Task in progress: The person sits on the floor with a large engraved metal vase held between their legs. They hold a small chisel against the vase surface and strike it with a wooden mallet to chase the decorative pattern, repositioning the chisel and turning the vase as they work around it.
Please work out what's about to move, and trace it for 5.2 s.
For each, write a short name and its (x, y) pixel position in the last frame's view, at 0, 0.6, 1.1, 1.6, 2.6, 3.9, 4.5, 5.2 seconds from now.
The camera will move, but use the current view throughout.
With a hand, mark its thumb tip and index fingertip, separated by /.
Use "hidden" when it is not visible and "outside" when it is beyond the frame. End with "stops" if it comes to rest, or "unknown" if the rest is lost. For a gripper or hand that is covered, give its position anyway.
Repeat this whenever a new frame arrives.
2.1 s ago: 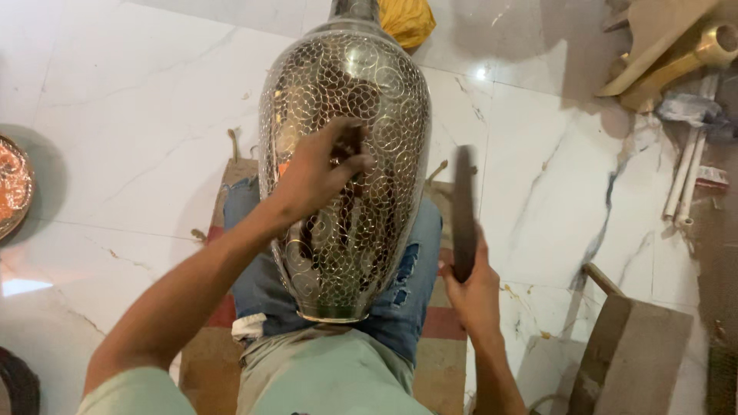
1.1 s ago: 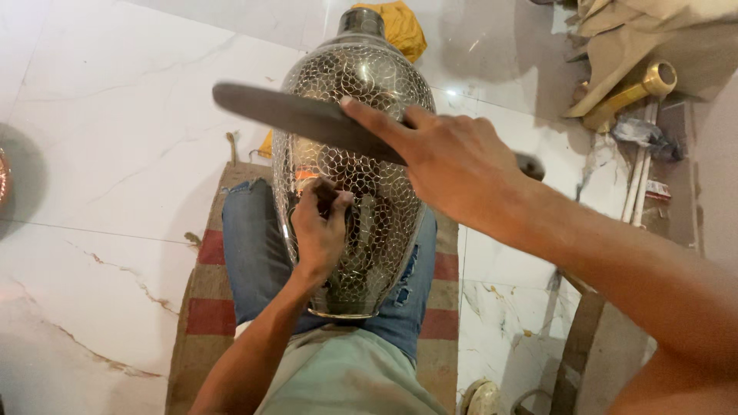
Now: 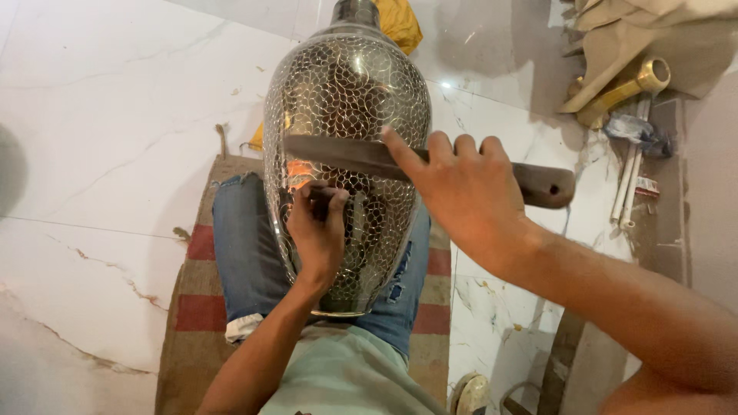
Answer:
small dark metal chisel: (319, 196) (325, 183) (219, 172) (209, 216) (296, 138) (366, 163) (396, 202) (392, 198)
long flat wooden mallet: (427, 168) (438, 159) (414, 234) (503, 228) (403, 237) (442, 164) (470, 234) (416, 214)
left hand: (341, 194)/(327, 190) (345, 188)/(336, 171) (230, 166)/(221, 156) (222, 212)/(211, 202) (316, 142)/(306, 120) (373, 179)/(369, 164) (385, 219)/(407, 206) (382, 213)/(401, 197)
right hand: (443, 174)/(393, 130) (439, 167)/(373, 126) (428, 264)/(418, 210) (445, 233)/(485, 213) (439, 274)/(432, 231) (469, 193)/(451, 135) (413, 263)/(442, 242) (421, 255)/(453, 220)

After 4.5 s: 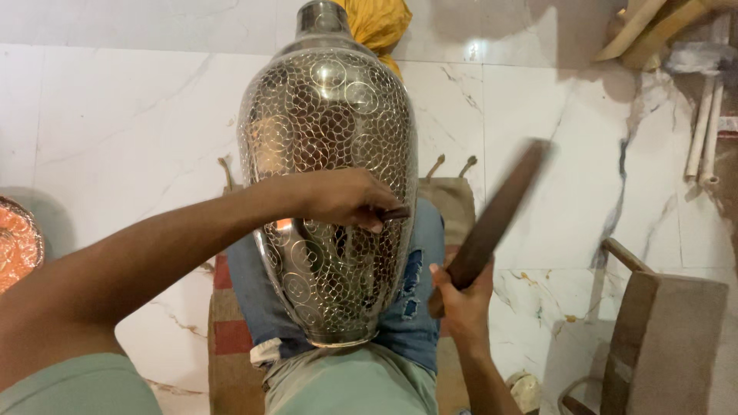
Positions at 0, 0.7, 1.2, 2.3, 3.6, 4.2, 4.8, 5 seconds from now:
small dark metal chisel: (392, 213) (385, 211) (398, 212) (312, 192) (369, 174) (384, 181) (339, 180) (320, 184)
long flat wooden mallet: (490, 228) (424, 217) (508, 256) (410, 160) (457, 205) (474, 177) (416, 157) (401, 71)
left hand: (382, 234)/(405, 214) (376, 229)/(396, 207) (383, 228)/(406, 218) (340, 189)/(320, 174) (380, 201)/(394, 174) (382, 205)/(393, 188) (352, 187)/(343, 163) (346, 185)/(327, 164)
right hand: (431, 268)/(461, 240) (436, 260)/(465, 218) (437, 279)/(474, 256) (457, 198)/(427, 143) (436, 264)/(464, 222) (448, 234)/(476, 191) (453, 180)/(416, 127) (415, 145)/(427, 65)

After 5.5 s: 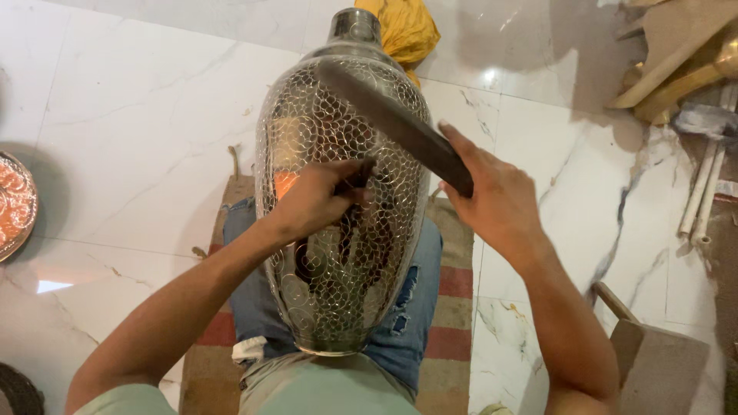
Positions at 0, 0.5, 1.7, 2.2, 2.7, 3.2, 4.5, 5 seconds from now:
large engraved metal vase: (344, 182) (344, 182) (344, 182) (351, 198) (352, 186) (350, 185) (341, 187) (341, 187)
small dark metal chisel: (359, 175) (358, 170) (218, 225) (258, 165) hidden hidden (227, 268) (194, 271)
long flat wooden mallet: (409, 136) (430, 94) hidden hidden hidden hidden (468, 224) (434, 369)
left hand: (366, 196)/(371, 176) (370, 185)/(370, 161) (228, 212)/(240, 218) (254, 136)/(265, 136) (288, 157)/(320, 168) (260, 157)/(283, 169) (241, 247)/(239, 249) (204, 259)/(203, 257)
right hand: (442, 183)/(438, 124) (440, 180)/(446, 110) (443, 272)/(461, 261) (468, 170)/(450, 150) (442, 176)/(416, 168) (466, 200)/(445, 192) (466, 208)/(473, 200) (433, 317)/(455, 312)

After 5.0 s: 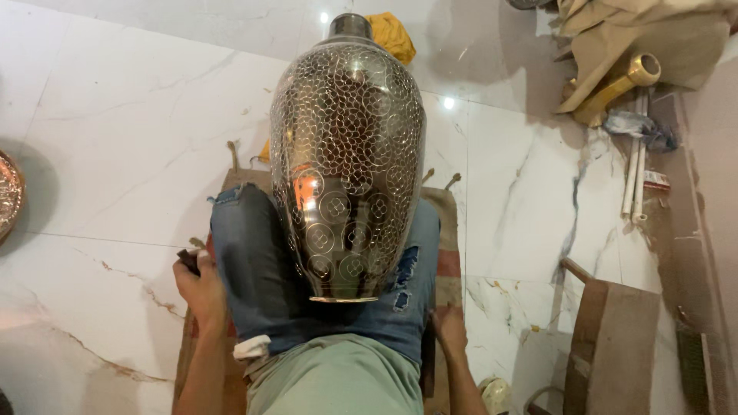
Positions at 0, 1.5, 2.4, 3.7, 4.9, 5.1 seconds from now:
small dark metal chisel: (190, 263) (399, 168) (353, 152) (396, 171) (352, 165) (346, 169)
long flat wooden mallet: (430, 352) (490, 207) (411, 98) (447, 182) (442, 144) (431, 143)
left hand: (201, 250)/(199, 250) (389, 181)/(409, 172) (360, 164)/(358, 143) (393, 182)/(398, 181) (366, 170)/(357, 157) (361, 174)/(353, 168)
right hand: (426, 300)/(444, 296) (443, 230)/(473, 203) (446, 155)/(429, 102) (439, 220)/(465, 185) (459, 162)/(422, 116) (446, 161)/(407, 113)

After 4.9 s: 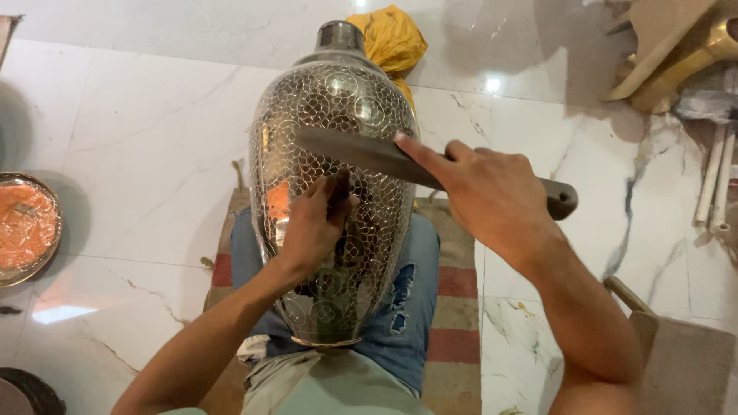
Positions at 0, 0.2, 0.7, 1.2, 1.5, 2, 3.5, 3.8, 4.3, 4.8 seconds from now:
small dark metal chisel: (339, 191) (334, 196) (359, 182) (379, 193) (397, 220) (397, 184) (316, 216) (345, 186) (354, 191) (388, 214)
long flat wooden mallet: (432, 168) (416, 171) (427, 170) (460, 181) (452, 250) (431, 259) (353, 188) (445, 190) (439, 195) (426, 240)
left hand: (354, 196)/(345, 181) (349, 200)/(342, 193) (366, 199)/(368, 170) (379, 213)/(391, 196) (383, 235)/(390, 228) (391, 205)/(407, 186) (339, 212)/(329, 201) (358, 204)/(354, 174) (361, 205)/(361, 182) (378, 227)/(402, 213)
right hand: (454, 187)/(407, 138) (436, 189)/(384, 141) (454, 211)/(443, 152) (450, 226)/(482, 176) (432, 288)/(465, 257) (413, 295)/(444, 266) (404, 212)/(356, 161) (434, 213)/(428, 159) (453, 216)/(424, 166) (426, 279)/(449, 237)

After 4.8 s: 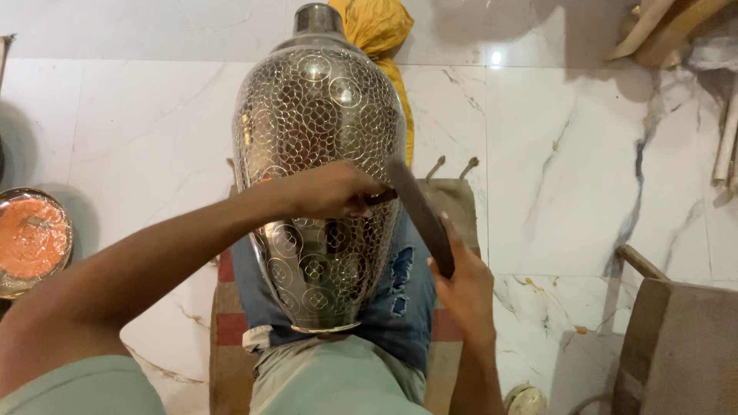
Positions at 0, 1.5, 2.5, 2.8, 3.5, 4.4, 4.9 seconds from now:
large engraved metal vase: (319, 169) (319, 169) (319, 169) (319, 169) (319, 169) (319, 169) (324, 186)
small dark metal chisel: (381, 197) (327, 190) (337, 184) (357, 182) (393, 211) (234, 251) (258, 182)
long flat wooden mallet: (423, 221) (397, 168) (401, 148) (435, 190) (488, 249) hidden hidden
left hand: (371, 212)/(395, 196) (341, 201)/(334, 182) (348, 196)/(346, 170) (361, 203)/(368, 178) (380, 224)/(398, 214) (234, 235)/(239, 229) (246, 153)/(265, 154)
right hand: (426, 261)/(446, 216) (425, 194)/(379, 137) (427, 186)/(414, 126) (444, 212)/(429, 162) (440, 266)/(482, 243) (448, 207)/(455, 202) (420, 140)/(430, 137)

